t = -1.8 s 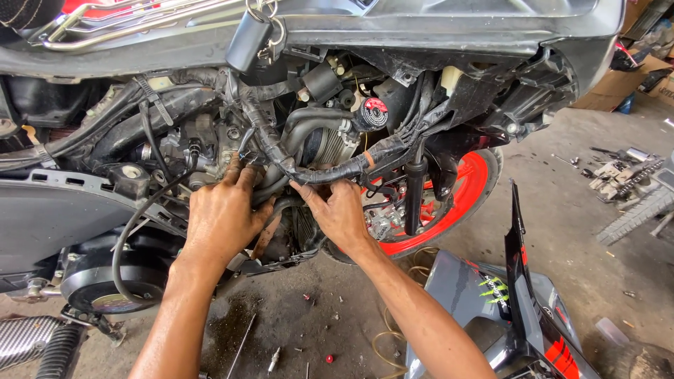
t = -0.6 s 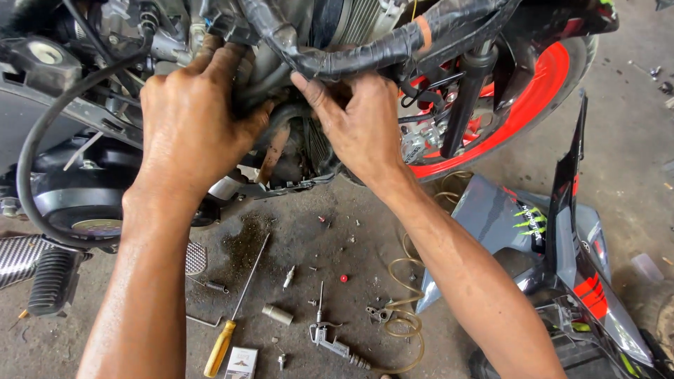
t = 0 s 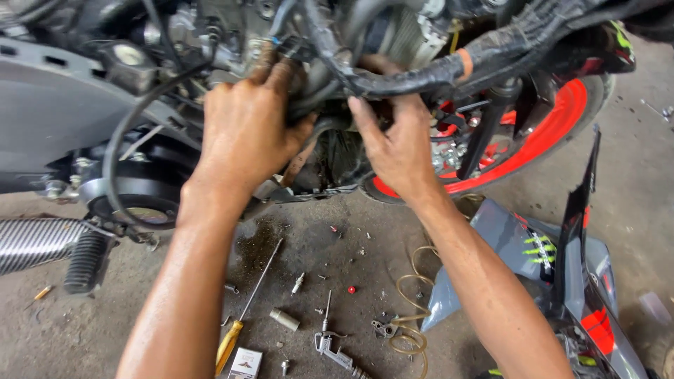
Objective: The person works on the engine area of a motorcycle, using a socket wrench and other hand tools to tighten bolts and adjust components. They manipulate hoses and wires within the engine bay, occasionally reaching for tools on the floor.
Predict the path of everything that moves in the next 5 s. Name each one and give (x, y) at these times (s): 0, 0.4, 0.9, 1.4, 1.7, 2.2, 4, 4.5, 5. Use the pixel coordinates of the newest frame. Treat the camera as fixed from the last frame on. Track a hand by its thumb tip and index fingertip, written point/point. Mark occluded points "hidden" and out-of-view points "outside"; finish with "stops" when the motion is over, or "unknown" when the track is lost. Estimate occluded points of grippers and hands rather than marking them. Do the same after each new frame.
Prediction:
long steel spark plug socket wrench: hidden hidden hidden hidden (377, 100) (372, 103) (210, 358) (217, 360) (225, 333)
spark plug with white insulator: hidden hidden hidden hidden hidden hidden (186, 328) (206, 322) (221, 272)
left hand: (309, 119)/(292, 71) (311, 122)/(292, 64) (310, 123)/(290, 71) (304, 122)/(288, 67) (310, 117)/(289, 66) (307, 118)/(288, 68) (243, 369)/(247, 333) outside/(242, 370) (237, 378)/(244, 344)
right hand: (347, 96)/(363, 59) (346, 97)/(360, 62) (340, 103)/(361, 65) (339, 95)/(363, 83) (346, 97)/(377, 56) (344, 104)/(370, 64) unknown

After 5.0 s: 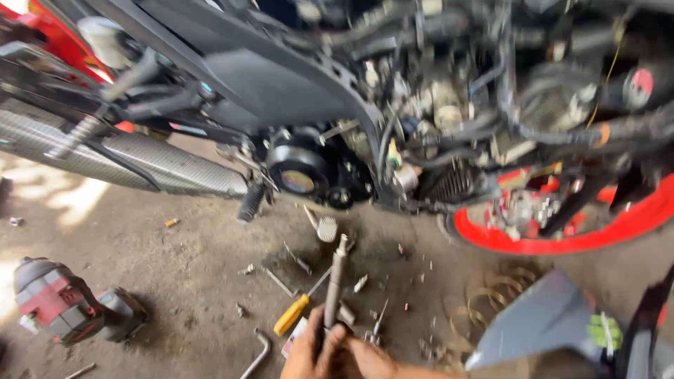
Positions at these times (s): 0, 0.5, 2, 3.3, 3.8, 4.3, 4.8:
long steel spark plug socket wrench: (334, 293) (343, 335) (270, 312) (288, 289) (279, 289) (283, 294) (281, 287)
spark plug with white insulator: (342, 245) (369, 284) (326, 321) (335, 320) stops
spark plug with white insulator: (360, 283) (360, 283) (360, 283) (349, 289) (345, 317) (353, 315) (353, 314)
left hand: (342, 328)/(341, 308) (331, 358)/(344, 367) (268, 325)/(258, 338) (312, 300)/(319, 300) (314, 296)/(316, 323) (323, 310)/(334, 305) (320, 297)/(315, 312)
right hand: (331, 335)/(316, 348) (372, 296)/(348, 297) (328, 332)/(327, 321) (350, 293)/(345, 289) (346, 329)/(349, 316) (352, 330)/(364, 327) (358, 328)/(362, 312)

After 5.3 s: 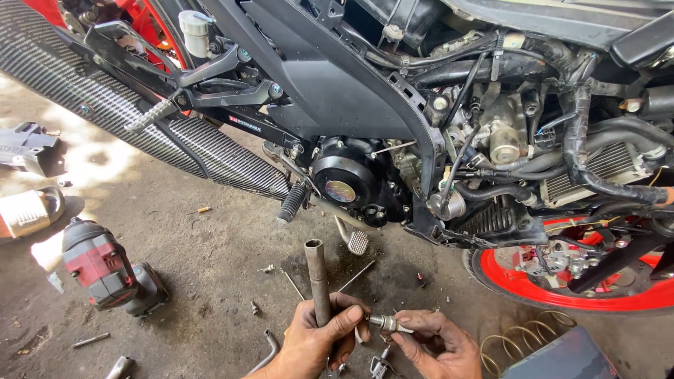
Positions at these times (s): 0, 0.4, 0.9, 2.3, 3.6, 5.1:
long steel spark plug socket wrench: (319, 286) (313, 279) (303, 309) (294, 318) (295, 318) (300, 321)
spark plug with white insulator: (386, 323) (374, 325) (537, 198) hidden hidden hidden
left hand: (359, 309)/(367, 315) (350, 302)/(343, 314) (308, 337)/(311, 333) (298, 341)/(292, 342) (296, 340)/(295, 338) (302, 341)/(300, 343)
right hand: (394, 338)/(403, 326) (409, 372)/(386, 341) (553, 209)/(557, 203) (497, 170)/(486, 166) (488, 177)/(482, 171) (487, 183)/(488, 178)

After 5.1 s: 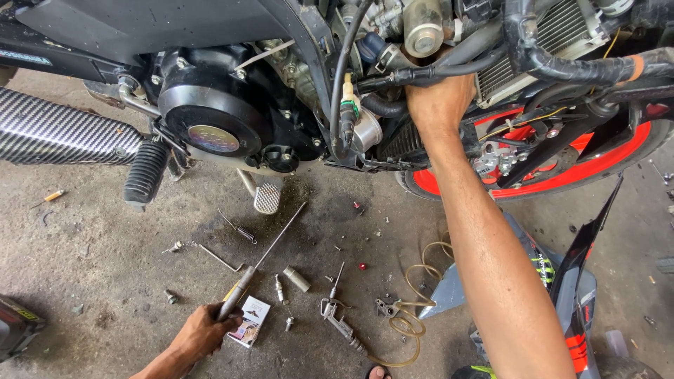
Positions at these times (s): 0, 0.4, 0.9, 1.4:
right hand: (415, 90)/(415, 84) (417, 95)/(419, 88) (418, 100)/(424, 94) (421, 105)/(428, 100)

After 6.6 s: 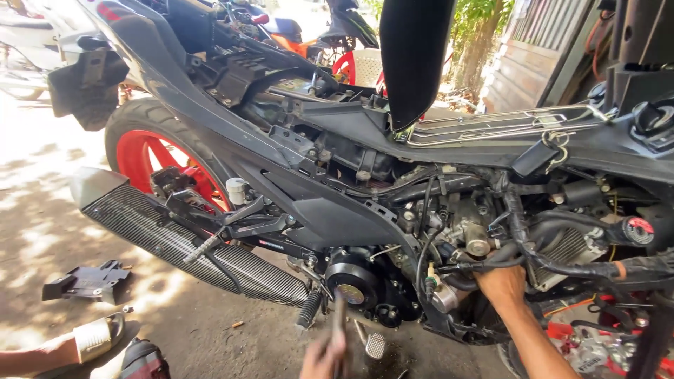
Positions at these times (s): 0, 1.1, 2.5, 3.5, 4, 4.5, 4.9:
long steel spark plug socket wrench: (338, 326) (505, 339) (547, 267) (540, 261) hidden hidden hidden
left hand: (338, 329)/(338, 291) (514, 331)/(514, 336) (517, 259)/(533, 256) (523, 254)/(527, 260) (528, 256)/(532, 261) (515, 260)/(528, 251) (530, 254)/(527, 259)
right hand: (467, 256)/(477, 249) (550, 315)/(556, 310) (560, 277)/(586, 274) (541, 265)/(556, 249) (533, 264)/(560, 244) (532, 257)/(552, 253) (543, 264)/(556, 243)

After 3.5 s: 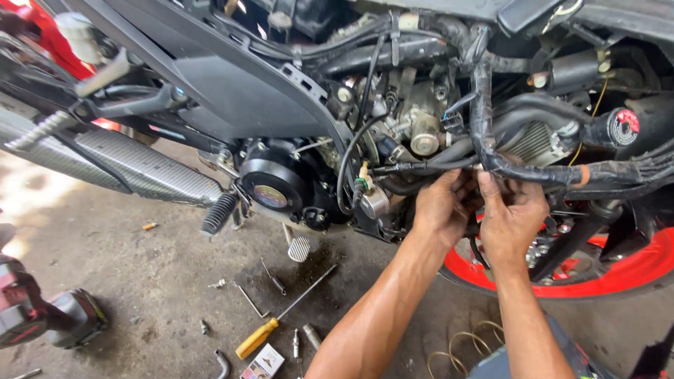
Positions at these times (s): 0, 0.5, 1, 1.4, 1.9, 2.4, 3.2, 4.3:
left hand: (463, 159)/(465, 167) (468, 161)/(470, 168) (452, 166)/(469, 156) (472, 159)/(466, 166) (457, 163)/(465, 162) (449, 169)/(467, 156) (437, 157)/(447, 152) (462, 158)/(462, 170)
right hand: (480, 172)/(503, 154) (473, 171)/(510, 148) (473, 162)/(497, 159) (483, 171)/(505, 147) (477, 171)/(514, 146) (472, 171)/(490, 165) (439, 169)/(454, 151) (469, 169)/(499, 142)

